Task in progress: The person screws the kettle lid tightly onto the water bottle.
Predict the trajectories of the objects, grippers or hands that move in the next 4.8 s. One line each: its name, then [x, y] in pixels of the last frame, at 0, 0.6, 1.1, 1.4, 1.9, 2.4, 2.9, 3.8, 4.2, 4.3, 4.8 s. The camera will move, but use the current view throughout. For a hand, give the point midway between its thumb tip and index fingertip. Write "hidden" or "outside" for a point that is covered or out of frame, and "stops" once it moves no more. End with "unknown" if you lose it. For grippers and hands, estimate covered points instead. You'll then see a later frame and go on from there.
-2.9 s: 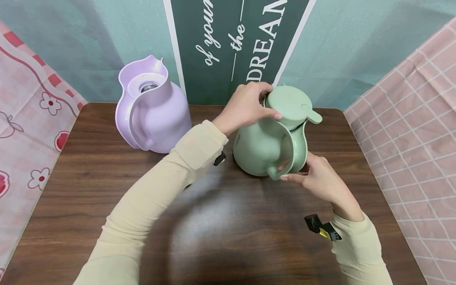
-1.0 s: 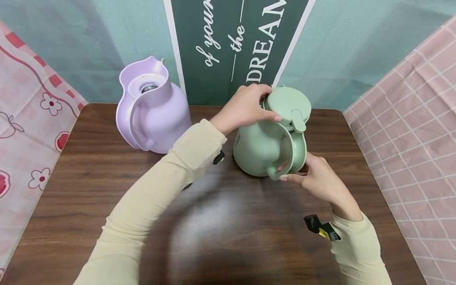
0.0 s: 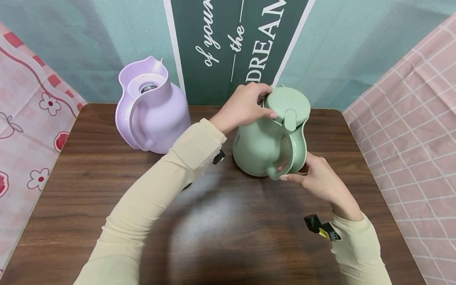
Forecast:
left hand: [281, 107] [285, 106] [281, 103] [278, 98] [278, 99] [278, 114] [276, 103] [270, 93] [263, 91] [262, 95] [269, 104]

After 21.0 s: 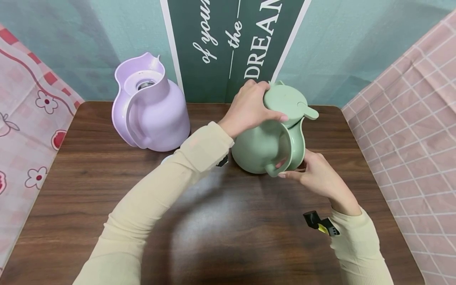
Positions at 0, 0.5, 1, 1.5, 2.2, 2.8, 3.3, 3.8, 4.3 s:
left hand: [284, 103] [283, 108] [289, 109] [292, 109] [292, 107] [290, 105] [288, 108] stops

